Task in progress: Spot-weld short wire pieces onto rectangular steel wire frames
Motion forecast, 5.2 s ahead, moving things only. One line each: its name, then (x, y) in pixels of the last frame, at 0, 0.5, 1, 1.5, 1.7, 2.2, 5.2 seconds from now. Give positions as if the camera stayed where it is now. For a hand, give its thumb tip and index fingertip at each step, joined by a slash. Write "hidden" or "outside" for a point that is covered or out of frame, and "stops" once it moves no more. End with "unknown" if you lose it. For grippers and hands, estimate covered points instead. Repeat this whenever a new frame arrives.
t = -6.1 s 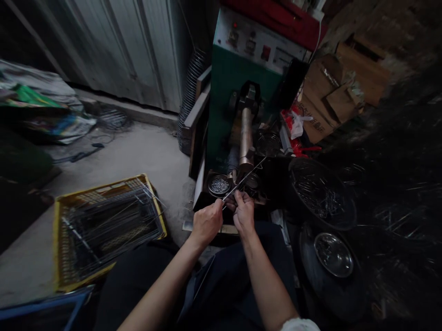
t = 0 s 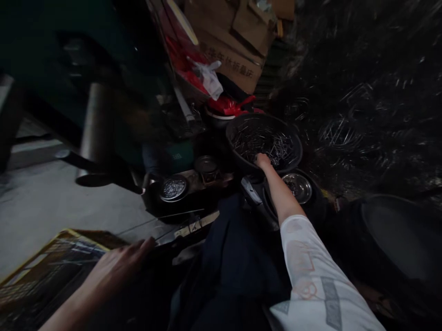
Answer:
rectangular steel wire frame: hidden (172, 247) (203, 279) (166, 260) (161, 267) (167, 264) (165, 266)
U-shaped wire piece: hidden (266, 153) (248, 166) (190, 202) (178, 215) (156, 214) (160, 198)
right hand: (256, 162)/(256, 159) (262, 151)/(264, 148) (253, 149)/(253, 155) (193, 192)/(199, 195) (183, 199)/(187, 202) (160, 197)/(164, 199) (157, 180)/(170, 182)

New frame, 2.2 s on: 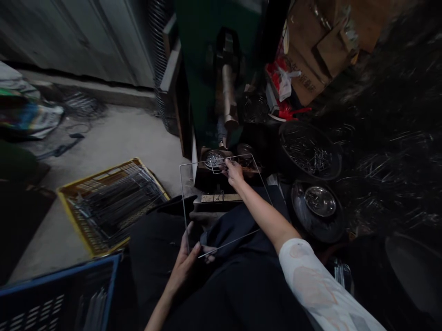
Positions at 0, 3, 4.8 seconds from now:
rectangular steel wire frame: (222, 204) (232, 201) (216, 206)
U-shaped wire piece: (218, 169) (234, 157) (216, 160)
left hand: (202, 242)/(191, 224) (215, 239)/(207, 219) unknown
right hand: (225, 158)/(227, 161) (239, 144)/(243, 149) (239, 145)/(240, 150)

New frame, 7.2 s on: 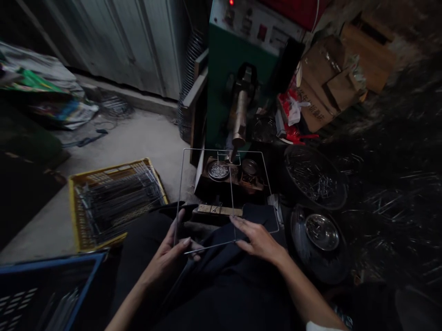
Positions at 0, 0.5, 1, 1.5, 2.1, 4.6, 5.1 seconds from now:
rectangular steel wire frame: (228, 198) (228, 196) (228, 193) (225, 166) (225, 134) hidden hidden
U-shaped wire piece: (225, 156) (226, 155) (227, 153) (226, 134) (225, 109) hidden hidden
straight wire rod: (233, 200) (233, 198) (233, 196) (231, 170) (228, 138) hidden hidden
left hand: (190, 237)/(181, 216) (190, 234)/(182, 213) (193, 231)/(184, 209) (198, 200)/(186, 179) (198, 158)/(189, 141) unknown
right hand: (239, 243)/(229, 217) (239, 242)/(230, 215) (239, 238)/(231, 213) (233, 204)/(231, 181) (234, 165)/(234, 152) (317, 231)/(318, 230) (319, 232)/(321, 234)

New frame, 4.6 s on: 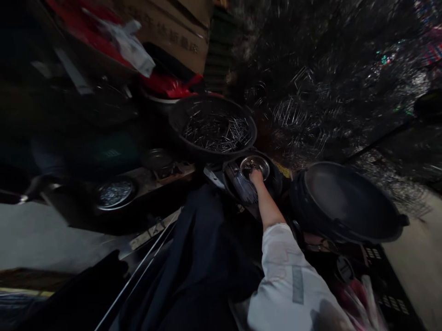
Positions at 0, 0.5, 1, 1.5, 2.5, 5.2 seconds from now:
rectangular steel wire frame: hidden hidden (86, 259) (38, 273) outside hidden
short wire piece: hidden hidden hidden (100, 206) (14, 214) hidden
right hand: (251, 173)/(252, 171) (254, 171)/(257, 171) (250, 165)/(250, 165) (87, 205)/(108, 205) (6, 218)/(32, 215) (255, 170)/(255, 169)

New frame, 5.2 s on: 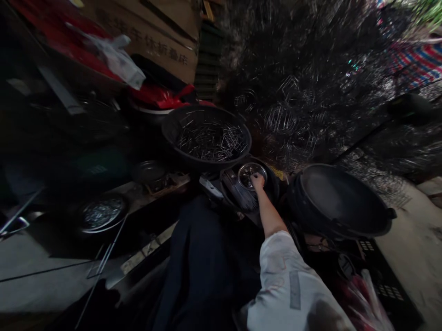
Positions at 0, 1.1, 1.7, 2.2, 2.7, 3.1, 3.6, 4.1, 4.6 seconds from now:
rectangular steel wire frame: hidden (51, 276) (55, 286) (42, 273) (17, 254) (5, 245) (4, 236) (3, 228) outside
short wire piece: hidden (221, 176) (179, 200) (108, 242) outside outside outside outside outside
right hand: (252, 176)/(251, 176) (219, 175)/(222, 178) (189, 240)/(190, 227) (108, 248)/(121, 243) outside/(7, 284) outside/(2, 276) outside/(5, 266) outside/(12, 255) outside/(5, 254)

